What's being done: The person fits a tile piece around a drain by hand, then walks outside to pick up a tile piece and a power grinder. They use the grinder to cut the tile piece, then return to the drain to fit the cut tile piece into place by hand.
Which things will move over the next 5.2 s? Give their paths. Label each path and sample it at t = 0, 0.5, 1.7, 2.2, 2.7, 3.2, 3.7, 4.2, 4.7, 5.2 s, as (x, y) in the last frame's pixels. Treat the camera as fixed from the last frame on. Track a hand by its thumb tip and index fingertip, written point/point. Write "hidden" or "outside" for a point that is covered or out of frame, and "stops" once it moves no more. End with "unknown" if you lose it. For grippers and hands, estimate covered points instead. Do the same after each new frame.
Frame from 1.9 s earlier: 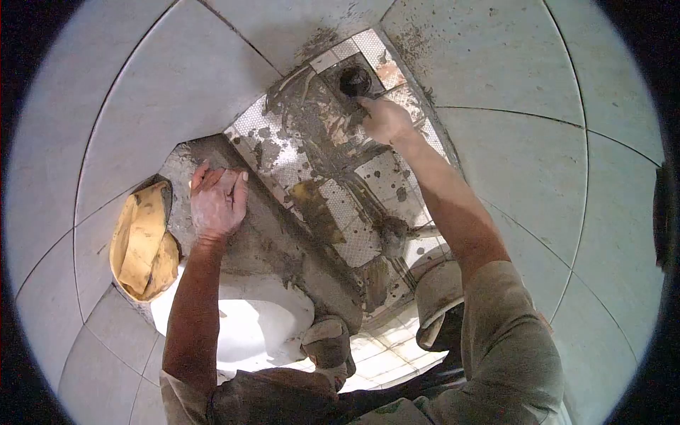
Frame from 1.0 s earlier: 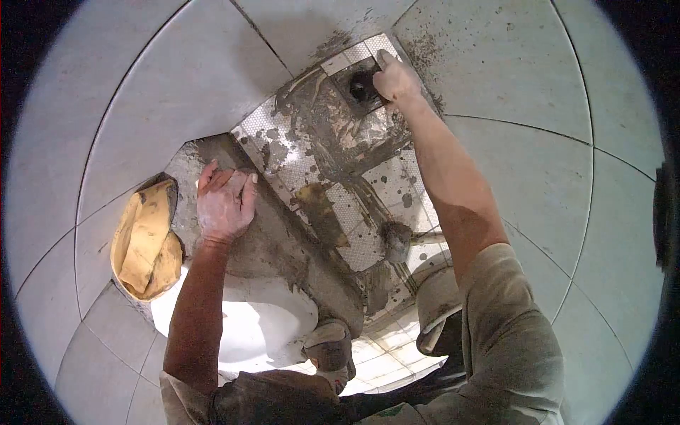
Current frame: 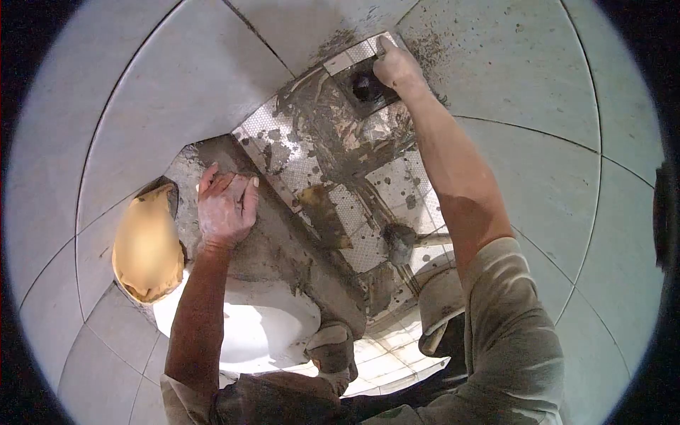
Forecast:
white patterned tile piece with orange end: (387, 48) (386, 48) (396, 54) (416, 104) (414, 117) (390, 55) (400, 70) (389, 163) (380, 212) (381, 222)
left hand: (251, 182)/(247, 187) (254, 181)/(250, 185) (252, 181)/(247, 186) (252, 182)/(247, 188) (252, 182)/(247, 185) (251, 182)/(247, 184) (253, 181)/(247, 185) (262, 178)/(257, 167) (353, 175)/(348, 187) (364, 193)/(354, 206)
right hand: (379, 63)/(382, 43) (379, 64)/(378, 45) (398, 79)/(417, 64) (418, 131)/(439, 114) (413, 149)/(434, 126) (396, 81)/(412, 66) (404, 102)/(423, 88) (416, 195)/(434, 155) (402, 246)/(424, 206) (398, 253)/(421, 218)

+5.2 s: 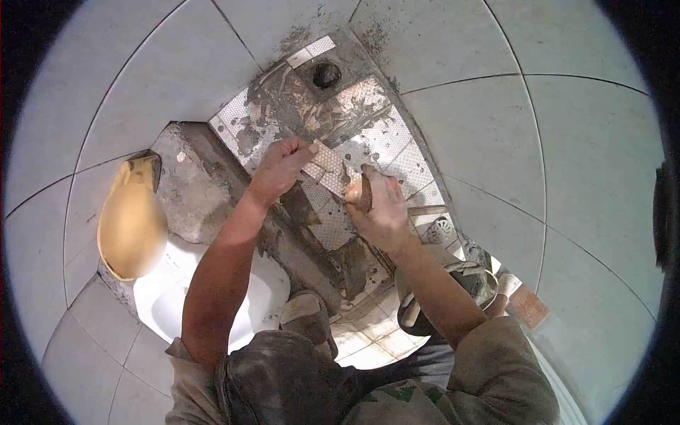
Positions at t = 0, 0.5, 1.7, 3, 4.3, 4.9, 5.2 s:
white patterned tile piece with orange end: (333, 172) (327, 173) (347, 46) stops
left hand: (316, 149)/(309, 163) (312, 151)/(310, 160) (248, 143)/(236, 144) (248, 141)/(236, 141) (247, 141)/(235, 144) (248, 139)/(235, 142) (248, 139)/(235, 138)
right hand: (354, 206)/(369, 166) (349, 205)/(364, 166) (357, 73)/(365, 56) (376, 79)/(381, 74) (356, 76)/(372, 68) (361, 70)/(376, 62) (360, 72)/(374, 64)

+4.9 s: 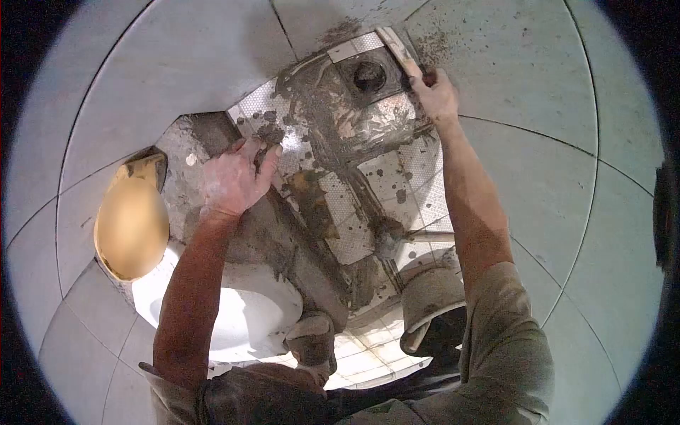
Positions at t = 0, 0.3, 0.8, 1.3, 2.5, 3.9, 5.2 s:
white patterned tile piece with orange end: (399, 53) (398, 54) (395, 55) (395, 56) (390, 49) (395, 54) (386, 196)
right hand: (413, 79)/(429, 73) (411, 81)/(426, 74) (402, 88)/(420, 80) (403, 89)/(422, 81) (390, 56)/(384, 36) (407, 84)/(421, 63) (385, 227)/(405, 210)

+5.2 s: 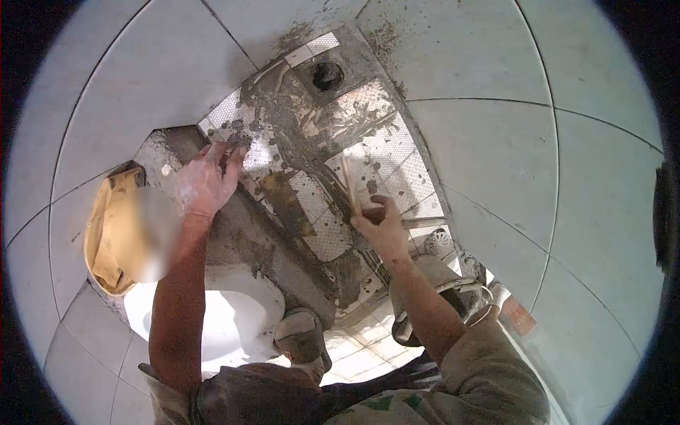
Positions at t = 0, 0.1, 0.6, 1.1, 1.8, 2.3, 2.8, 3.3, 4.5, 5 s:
white patterned tile piece with orange end: (352, 186) (347, 197) (333, 202) (336, 197) (308, 204) (266, 197) (233, 185) (221, 179) (220, 160) (220, 160)
left hand: (239, 153)/(224, 154) (239, 152)/(226, 152) (243, 149)/(232, 142) (329, 189)/(334, 174) (312, 183)/(312, 178) (269, 168)/(274, 173) (245, 161)/(230, 151) (231, 160)/(211, 149) (234, 159)/(212, 146) (234, 158)/(212, 143)
right hand: (356, 217)/(375, 198) (354, 226)/(370, 209) (343, 240)/(358, 216) (339, 242)/(353, 216) (335, 247)/(347, 221) (308, 268)/(316, 243) (286, 293)/(286, 273) (339, 94)/(335, 92) (307, 59)/(303, 63) (304, 60)/(303, 63)

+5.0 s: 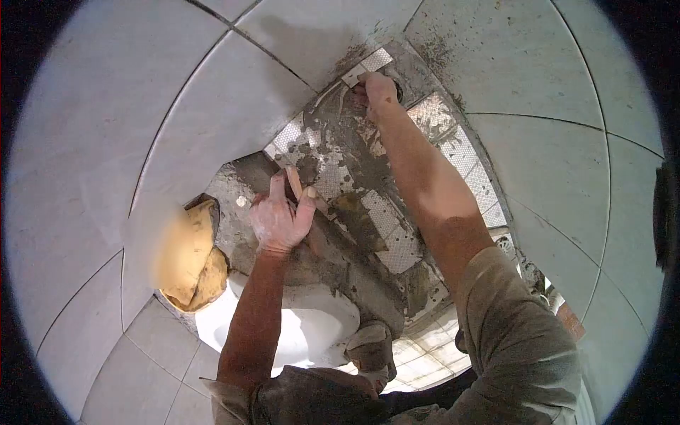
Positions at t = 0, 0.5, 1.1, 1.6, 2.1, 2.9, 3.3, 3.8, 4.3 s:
right hand: (359, 77)/(359, 80) (358, 78)/(359, 78) (386, 69)/(385, 64) (384, 78)/(380, 77) (364, 82)/(361, 74) (345, 100)/(351, 87) (379, 94)/(380, 84) (345, 108)/(345, 100) (367, 86)/(367, 80)

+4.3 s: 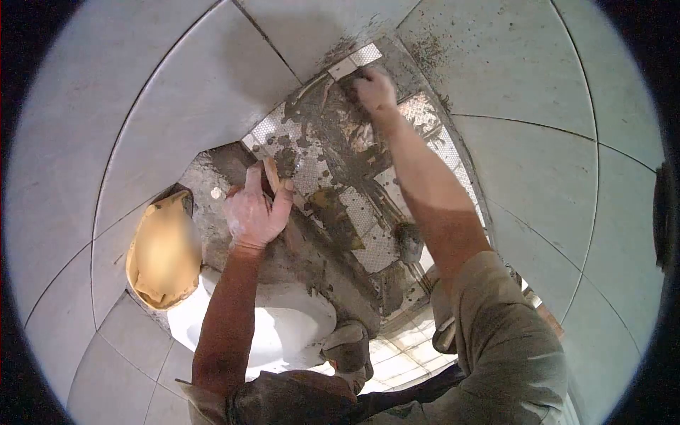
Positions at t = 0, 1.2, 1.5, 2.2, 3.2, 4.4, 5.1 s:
white patterned tile piece with orange end: (275, 182) (277, 181) (276, 181) (275, 180) (276, 181) (281, 202) (281, 200)
right hand: (354, 80)/(354, 74) (336, 67)/(369, 55) (340, 71)/(373, 53) (351, 65)/(378, 47) (399, 94)/(404, 68) (369, 286)/(377, 262) (335, 296)/(348, 261)

